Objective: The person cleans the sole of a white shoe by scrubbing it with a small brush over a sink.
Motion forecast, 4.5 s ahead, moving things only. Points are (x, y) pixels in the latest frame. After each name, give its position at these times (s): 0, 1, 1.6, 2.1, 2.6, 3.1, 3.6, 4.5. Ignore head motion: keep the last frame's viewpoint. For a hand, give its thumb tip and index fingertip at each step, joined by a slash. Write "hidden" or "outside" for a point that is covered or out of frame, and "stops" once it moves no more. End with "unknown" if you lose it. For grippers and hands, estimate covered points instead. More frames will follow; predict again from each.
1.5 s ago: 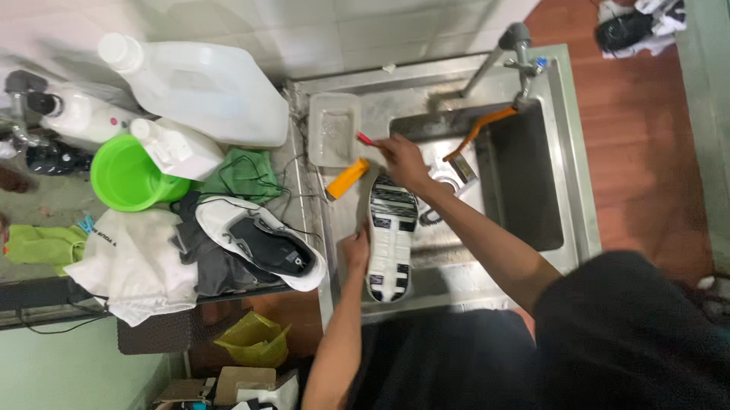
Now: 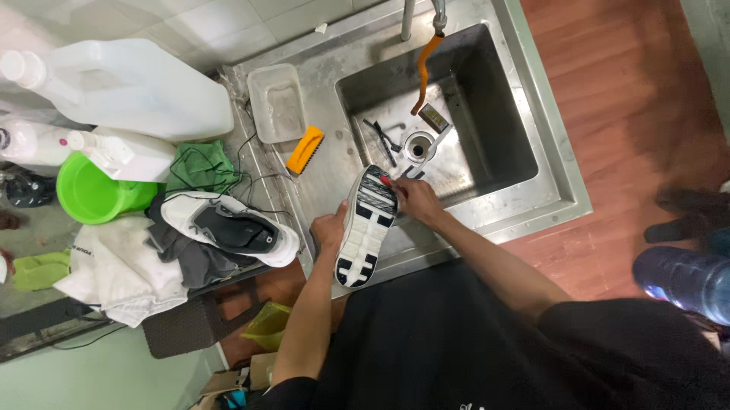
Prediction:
small red brush: (390, 184) (394, 175) (395, 195) (370, 169) (365, 202) (366, 197) (392, 214) (367, 200)
right hand: (398, 193)/(394, 189) (398, 180)/(397, 183) (399, 201)/(396, 201) (373, 185)/(370, 186) (370, 205)/(368, 207) (378, 210)/(371, 202) (395, 219)/(389, 213) (380, 213)/(371, 204)

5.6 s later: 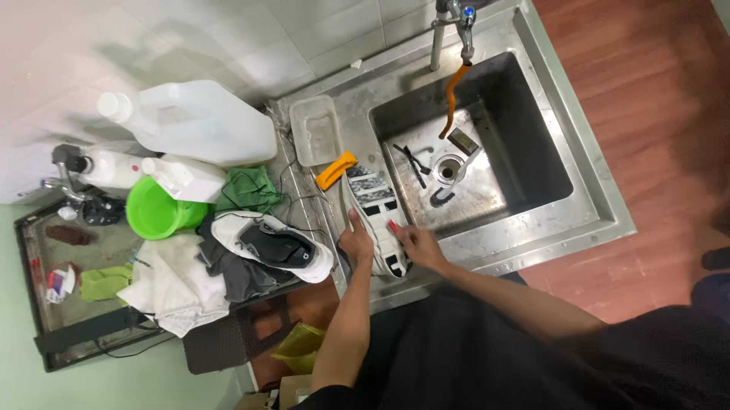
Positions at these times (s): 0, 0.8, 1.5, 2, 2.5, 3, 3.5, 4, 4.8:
white shoe with black-patterned sole: (375, 221) (378, 221) (391, 225) (409, 228) (406, 232) (403, 233) (407, 233) (405, 229) (402, 226)
small red brush: (395, 228) (392, 209) (434, 200) (432, 217) (410, 210) (445, 88) (502, 54) (449, 150) (447, 124)
left hand: (352, 209)/(366, 232) (353, 210)/(365, 231) (407, 229)/(360, 211) (422, 239)/(390, 214) (422, 240)/(394, 221) (419, 240)/(393, 222) (416, 234)/(395, 215) (418, 231)/(394, 217) (417, 228)/(390, 211)
right hand: (400, 229)/(397, 236) (396, 220)/(392, 220) (439, 207)/(434, 200) (440, 221)/(440, 220) (417, 213)/(423, 217) (455, 101)/(466, 87) (509, 58)/(488, 26) (455, 158)/(453, 154) (458, 128)/(456, 100)

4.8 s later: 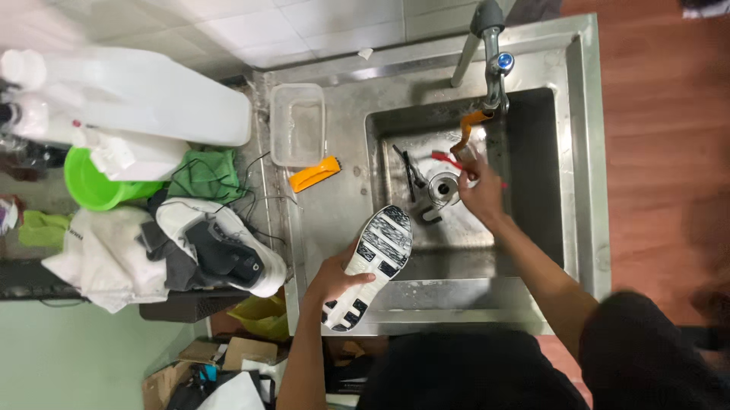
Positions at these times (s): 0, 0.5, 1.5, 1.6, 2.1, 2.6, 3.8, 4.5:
white shoe with black-patterned sole: (368, 268) (360, 270) (353, 279) (352, 280) (356, 272) (359, 278) (355, 276) (352, 278)
small red brush: (453, 163) (413, 136) (307, 118) (308, 118) (388, 261) (392, 277) (383, 261) (377, 267)
left hand: (381, 279)/(362, 243) (368, 285)/(357, 253) (360, 285)/(348, 243) (359, 286)/(349, 245) (365, 288)/(356, 254) (369, 293)/(361, 253) (364, 297)/(358, 247) (362, 299)/(356, 248)
right hand: (463, 171)/(470, 139) (444, 115)/(488, 44) (315, 124)/(319, 127) (318, 123)/(322, 126) (394, 272)/(389, 265) (397, 285)/(393, 280) (388, 270)/(383, 263) (387, 271)/(381, 264)

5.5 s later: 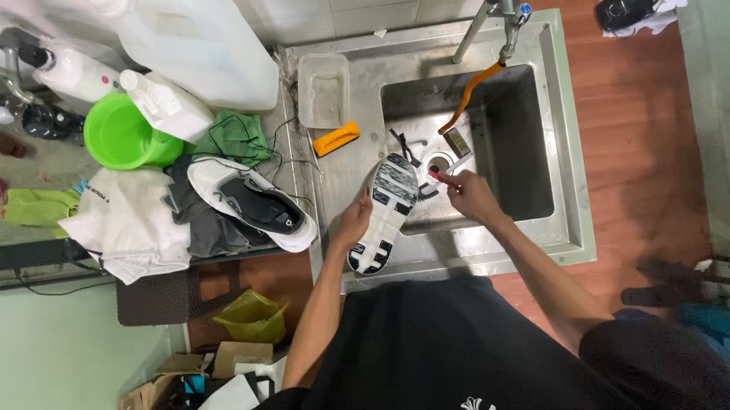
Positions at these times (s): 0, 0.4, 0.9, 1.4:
white shoe with black-patterned sole: (384, 214) (372, 202) stops
small red brush: (438, 177) (388, 203) stops
left hand: (373, 200)/(368, 195) (351, 189)/(352, 192) (349, 193)/(355, 199) (353, 188)/(357, 198)
right hand: (447, 190)/(438, 180) (399, 210)/(393, 208) (399, 208)/(391, 203) (400, 208)/(392, 200)

